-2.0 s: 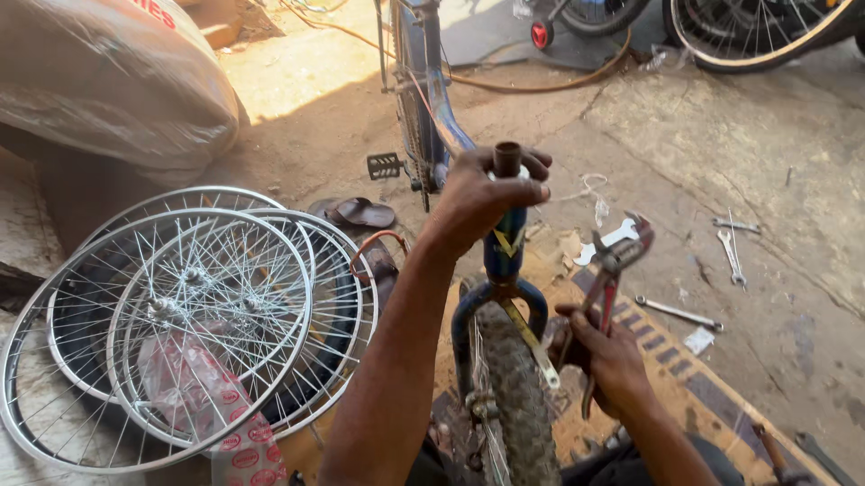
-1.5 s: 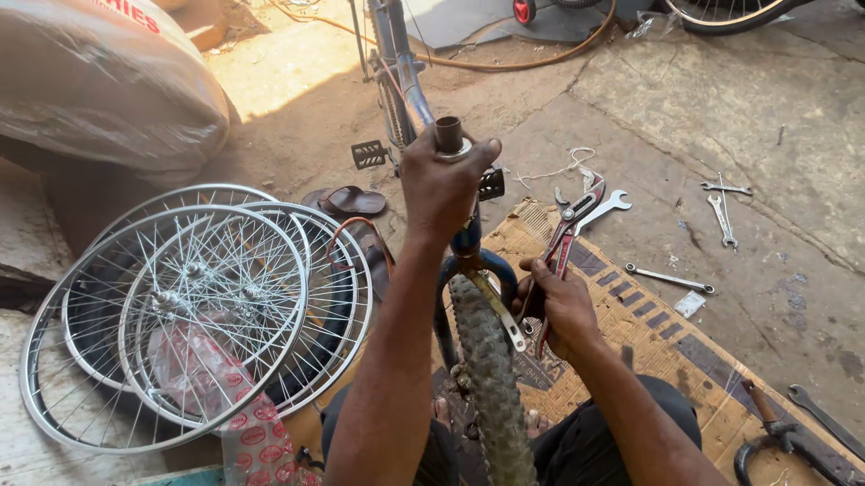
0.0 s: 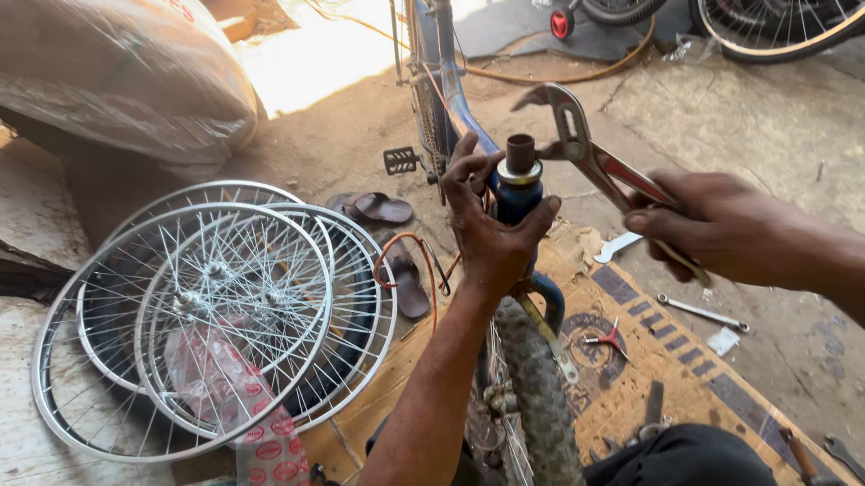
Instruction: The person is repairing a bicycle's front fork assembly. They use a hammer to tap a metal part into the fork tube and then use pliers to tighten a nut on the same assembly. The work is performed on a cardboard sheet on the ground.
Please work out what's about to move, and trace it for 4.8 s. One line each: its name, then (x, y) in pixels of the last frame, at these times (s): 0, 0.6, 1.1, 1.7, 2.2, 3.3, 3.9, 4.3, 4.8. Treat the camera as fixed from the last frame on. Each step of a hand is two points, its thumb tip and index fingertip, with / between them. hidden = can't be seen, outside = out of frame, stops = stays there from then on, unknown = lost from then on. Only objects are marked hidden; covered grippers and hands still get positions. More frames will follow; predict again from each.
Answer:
red-handled adjustable pliers: (608, 173) (637, 232) (620, 245) (602, 279) (662, 296) (634, 142) (681, 187) (650, 207) (653, 189)
blue bicycle: (519, 216) (524, 243) (528, 238) (532, 244) (543, 230) (546, 221) (532, 213) (539, 227) (544, 222)
silver headset nut: (520, 171) (520, 171) (520, 171) (528, 178) (544, 170) stops
left hand: (555, 204)/(488, 160) (508, 191)/(518, 161) (510, 177)/(524, 145) (543, 185)/(529, 167) (577, 197)/(548, 163) (580, 196)/(525, 173) (573, 192)/(542, 156) (575, 189)/(552, 157) (583, 183)/(561, 165)
right hand: (644, 198)/(653, 214) (662, 254)/(675, 272) (640, 273)/(643, 292) (594, 298)/(576, 307) (646, 332)/(635, 292) (679, 164)/(653, 114) (685, 254)/(677, 232) (726, 227)/(693, 182) (741, 228)/(717, 170)

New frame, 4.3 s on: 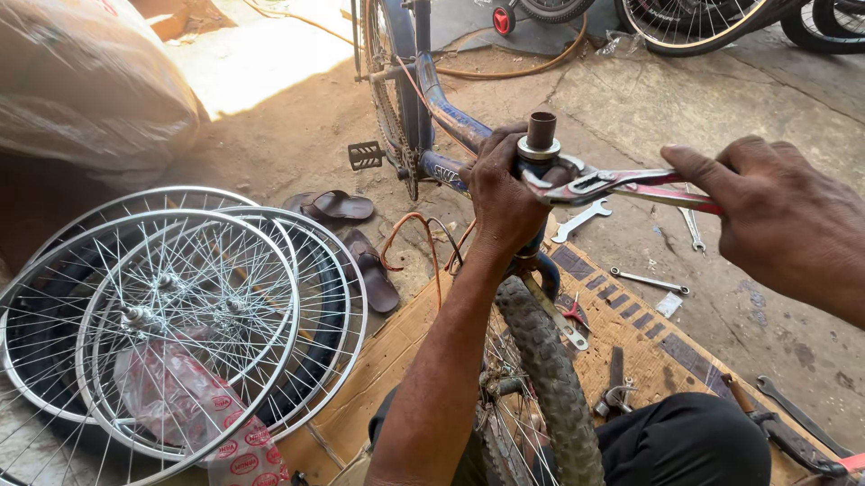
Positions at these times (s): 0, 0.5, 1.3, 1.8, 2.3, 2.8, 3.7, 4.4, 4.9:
red-handled adjustable pliers: (635, 184) (635, 167) (624, 161) (624, 161) (588, 157) (612, 168) (610, 170) (608, 222) (641, 302)
blue bicycle: (531, 209) (537, 203) (535, 211) (531, 203) (523, 205) (525, 198) (519, 204) (530, 226) (547, 242)
silver headset nut: (539, 149) (544, 150) (542, 147) (541, 151) (534, 163) (532, 159) (526, 161) (531, 160) hidden
left hand: (565, 170)/(541, 139) (574, 162)/(551, 147) (571, 166)/(553, 148) (571, 168)/(547, 146) (563, 173)/(539, 145) (565, 178)/(539, 149) (559, 177)/(535, 152) (563, 176)/(535, 126) (573, 165)/(559, 165)
right hand: (707, 198)/(673, 158) (719, 199)/(693, 146) (682, 187)/(671, 143) (682, 179)/(686, 158) (609, 151)/(604, 129) (653, 181)/(646, 149) (677, 183)/(654, 148) (594, 231)/(586, 238) (619, 331)/(591, 324)

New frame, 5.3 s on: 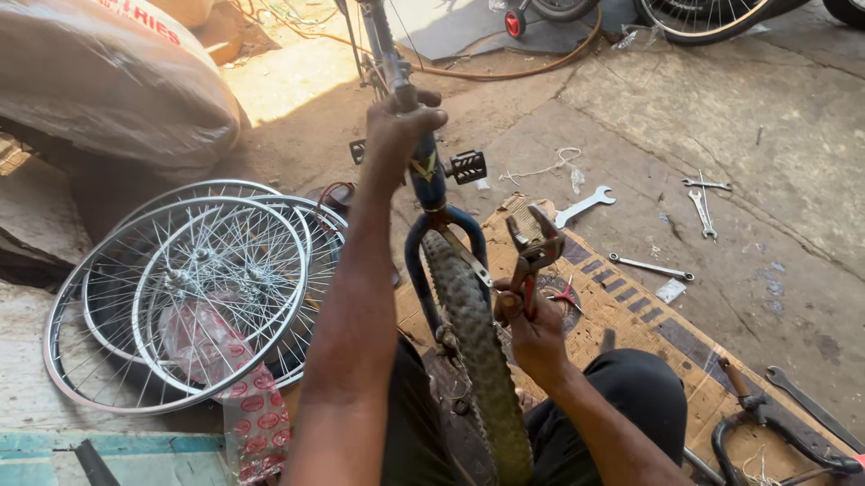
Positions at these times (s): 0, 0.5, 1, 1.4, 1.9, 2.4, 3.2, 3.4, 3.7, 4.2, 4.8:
red-handled adjustable pliers: (524, 277) (447, 334) (439, 350) (438, 350) (562, 255) (568, 201) (515, 139) (516, 140) (520, 145) (526, 147) (556, 141)
blue bicycle: (426, 169) (436, 180) (423, 160) (438, 181) (433, 184) (438, 174) (424, 142) (424, 144) (424, 145) (419, 149) (419, 150)
silver headset nut: hidden hidden hidden hidden (417, 111) (417, 111) (419, 109) (417, 107) (423, 114) (429, 131) (421, 122)
left hand: (441, 118)/(438, 105) (429, 103)/(420, 95) (429, 104)/(433, 96) (436, 119)/(432, 118) (451, 134)/(428, 118) (457, 132)/(435, 121) (461, 124)/(436, 110) (457, 125)/(433, 107) (456, 127)/(429, 106) (450, 130)/(426, 111) (452, 131)/(424, 116)
right hand: (509, 304)/(496, 292) (462, 328)/(468, 304) (451, 338)/(458, 316) (447, 348)/(453, 326) (537, 290)/(533, 280) (563, 233)/(544, 235) (576, 141)/(536, 112) (583, 141)/(542, 116) (587, 153)/(546, 125) (572, 142)/(551, 117) (593, 149)/(566, 128)

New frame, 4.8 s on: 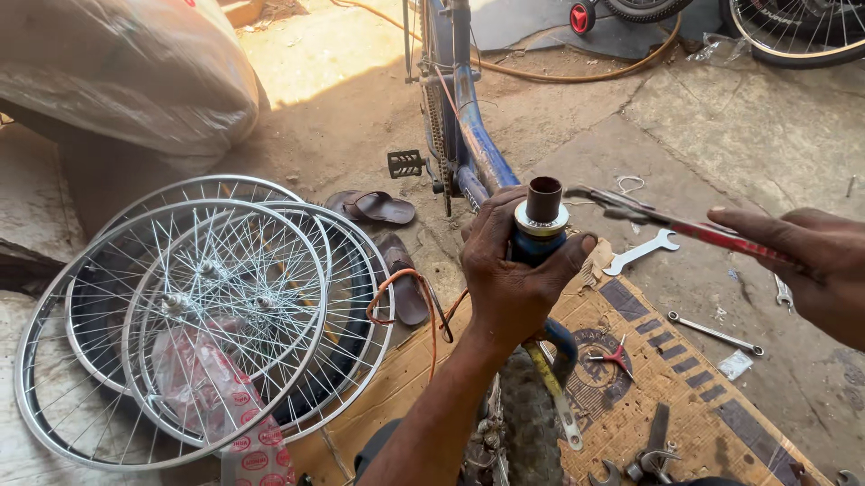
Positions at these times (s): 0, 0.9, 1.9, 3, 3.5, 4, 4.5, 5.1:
red-handled adjustable pliers: (689, 228) (646, 229) (652, 259) (635, 250) (702, 183) (685, 151) (626, 319) (575, 365)
blue bicycle: (535, 259) (532, 260) (532, 292) (545, 291) (549, 285) (548, 281) (536, 261) (528, 266)
silver headset nut: (542, 219) (541, 220) (559, 234) stops
left hand: (591, 242)/(549, 211) (585, 238)/(540, 200) (498, 184)/(538, 197) (557, 242)/(525, 204) (535, 233)/(519, 207) (534, 230)/(518, 207) (577, 251)/(516, 192) (570, 217)/(526, 142)
right hand: (749, 253)/(709, 214) (763, 250)/(702, 214) (692, 304)/(623, 300) (680, 296)/(665, 209) (702, 256)/(687, 152) (683, 238)/(659, 147) (611, 361)/(623, 324) (573, 383)/(584, 356)

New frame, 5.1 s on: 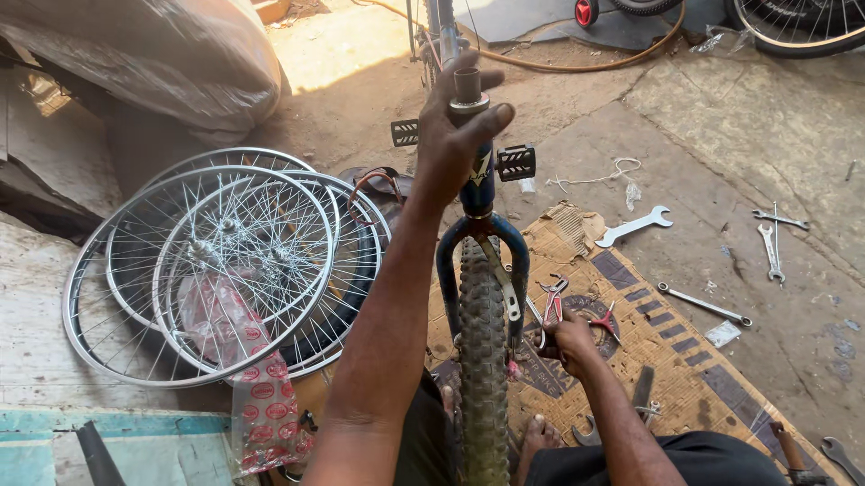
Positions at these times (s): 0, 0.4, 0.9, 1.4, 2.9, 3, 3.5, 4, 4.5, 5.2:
red-handled adjustable pliers: (553, 313) (548, 314) (547, 293) hidden (547, 362) (547, 362) (547, 362) (547, 362) hidden hidden
blue bicycle: (477, 173) (489, 175) (496, 181) (480, 176) (487, 186) (486, 194) (482, 190) (488, 189) (486, 188) (474, 158)
silver headset nut: (469, 104) (480, 107) (493, 110) (465, 109) (489, 118) (480, 126) (486, 123) (496, 121) (488, 114) (495, 127)
left hand: (503, 123)/(478, 72) (526, 118)/(519, 116) (528, 126)/(512, 108) (498, 97)/(487, 102) (502, 115)/(501, 93) (513, 114)/(493, 96) (498, 124)/(496, 101) (495, 124)/(490, 97) (522, 143)/(502, 112) (517, 161)/(454, 82)
right hand: (550, 329)/(564, 309) (544, 329)/(551, 307) (540, 320)/(551, 296) (539, 298)/(546, 282) (433, 424)/(434, 409) (436, 420)/(435, 405) (432, 415)/(433, 401) (431, 412)/(434, 400) (457, 348)/(457, 338) (462, 124)/(510, 108)

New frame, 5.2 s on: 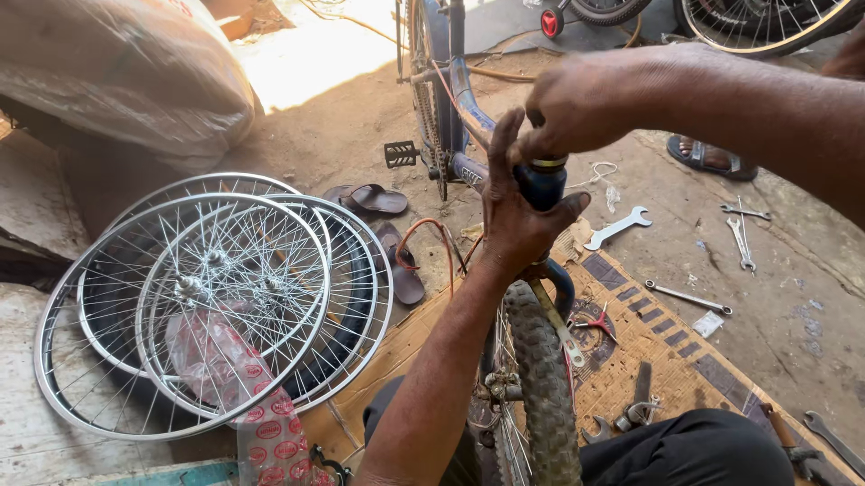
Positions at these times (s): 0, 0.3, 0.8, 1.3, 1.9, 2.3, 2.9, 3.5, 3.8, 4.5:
right hand: (518, 159)/(559, 140) (556, 175)/(530, 170) (544, 174)/(510, 156) (536, 161)/(540, 146) (551, 163)/(523, 155) (551, 167)/(525, 157) (533, 157)/(550, 145) (553, 173)/(523, 165) (541, 162)/(543, 143) (535, 160)/(544, 146)

